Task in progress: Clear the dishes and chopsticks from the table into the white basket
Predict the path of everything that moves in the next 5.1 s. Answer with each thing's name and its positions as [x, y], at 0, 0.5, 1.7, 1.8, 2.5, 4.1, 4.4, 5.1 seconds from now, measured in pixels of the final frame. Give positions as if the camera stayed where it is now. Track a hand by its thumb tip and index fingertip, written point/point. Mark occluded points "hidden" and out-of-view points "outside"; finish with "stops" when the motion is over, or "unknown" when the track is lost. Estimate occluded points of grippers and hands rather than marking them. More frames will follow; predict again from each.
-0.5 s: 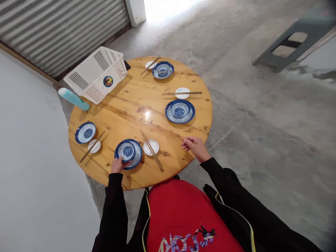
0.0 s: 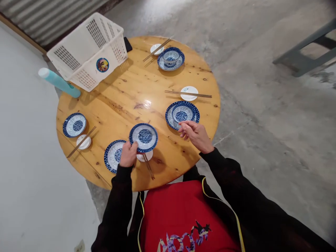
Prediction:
blue and white patterned bowl: [143, 138] [186, 116] [182, 121] [182, 121] [182, 102] [171, 57] [178, 49] [216, 28]
left hand: [137, 142]/[137, 145] [178, 121]/[180, 121] [173, 124]/[170, 126] [174, 124]/[171, 127] [177, 103]/[179, 108] [167, 59]/[166, 67] [174, 51]/[168, 57] [211, 30]/[198, 44]
right hand: [180, 125]/[178, 127] [195, 110]/[192, 108] [187, 69]/[190, 75] [187, 73]/[191, 79] [186, 93]/[185, 98] [171, 53]/[173, 58] [180, 43]/[180, 48] [219, 17]/[214, 30]

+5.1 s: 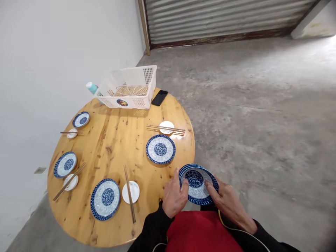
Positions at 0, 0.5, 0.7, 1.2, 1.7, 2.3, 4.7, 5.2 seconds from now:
blue and white patterned bowl: [197, 183] [260, 141] [247, 124] [203, 85] [144, 63] [140, 92] [115, 99] [117, 99]
left hand: [185, 179]/[180, 169] [250, 139]/[233, 134] [241, 123]/[226, 122] [200, 84]/[190, 89] unknown
right hand: [205, 181]/[202, 180] [273, 135]/[258, 137] [257, 119]/[248, 124] [205, 80]/[206, 85] [149, 61]/[153, 59] [143, 91]/[144, 89] unknown

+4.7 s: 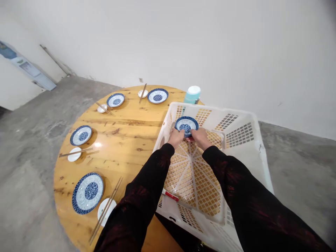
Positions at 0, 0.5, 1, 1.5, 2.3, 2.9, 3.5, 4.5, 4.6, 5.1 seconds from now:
left hand: [188, 128]/[187, 127] [190, 152]/[188, 143] outside/[98, 243] outside [13, 216]/[30, 213] [20, 171]/[31, 171] [45, 148]/[53, 151] [64, 118]/[68, 121] [66, 112]/[70, 116] [81, 103]/[84, 106]

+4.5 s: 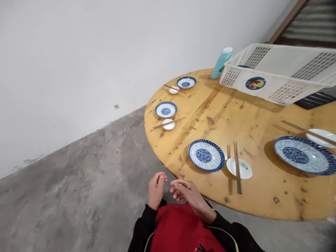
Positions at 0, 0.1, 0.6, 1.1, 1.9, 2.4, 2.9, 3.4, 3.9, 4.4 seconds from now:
blue and white patterned plate: [186, 83] [186, 83] [186, 83] [186, 83] [186, 83] [187, 82] [180, 85] [169, 105] stops
left hand: [164, 174]/[167, 175] [152, 169]/[155, 170] [147, 141]/[150, 144] [152, 110]/[153, 113] [176, 79]/[175, 82] [180, 83]/[181, 83] [171, 83]/[169, 85] [163, 100]/[159, 101] [162, 103]/[158, 101] [165, 102]/[162, 103]
right hand: [172, 182]/[171, 185] [157, 179]/[158, 182] [152, 152]/[154, 158] [160, 122]/[159, 130] unknown

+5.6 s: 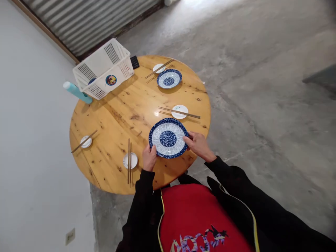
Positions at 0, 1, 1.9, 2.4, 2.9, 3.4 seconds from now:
blue and white patterned plate: [169, 139] [171, 133] [195, 137] [281, 111] [251, 81] [197, 71]
left hand: [154, 146]/[156, 150] [158, 138]/[154, 140] [176, 140]/[176, 143] [247, 117]/[247, 123] [230, 93]/[230, 97] [190, 83]/[191, 86]
right hand: [183, 139]/[187, 143] [183, 135]/[184, 135] [208, 134]/[211, 141] [306, 106]/[307, 117] [268, 71]/[273, 79] [205, 60]/[212, 62]

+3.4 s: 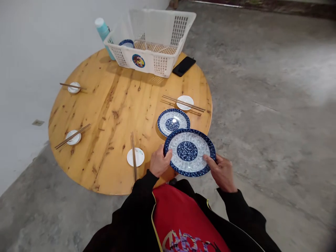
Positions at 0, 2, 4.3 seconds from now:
blue and white patterned plate: [188, 152] [173, 125] outside
left hand: [169, 150]/[168, 153] [162, 124]/[159, 126] outside/[206, 10]
right hand: [205, 155]/[209, 164] [182, 122]/[182, 125] outside

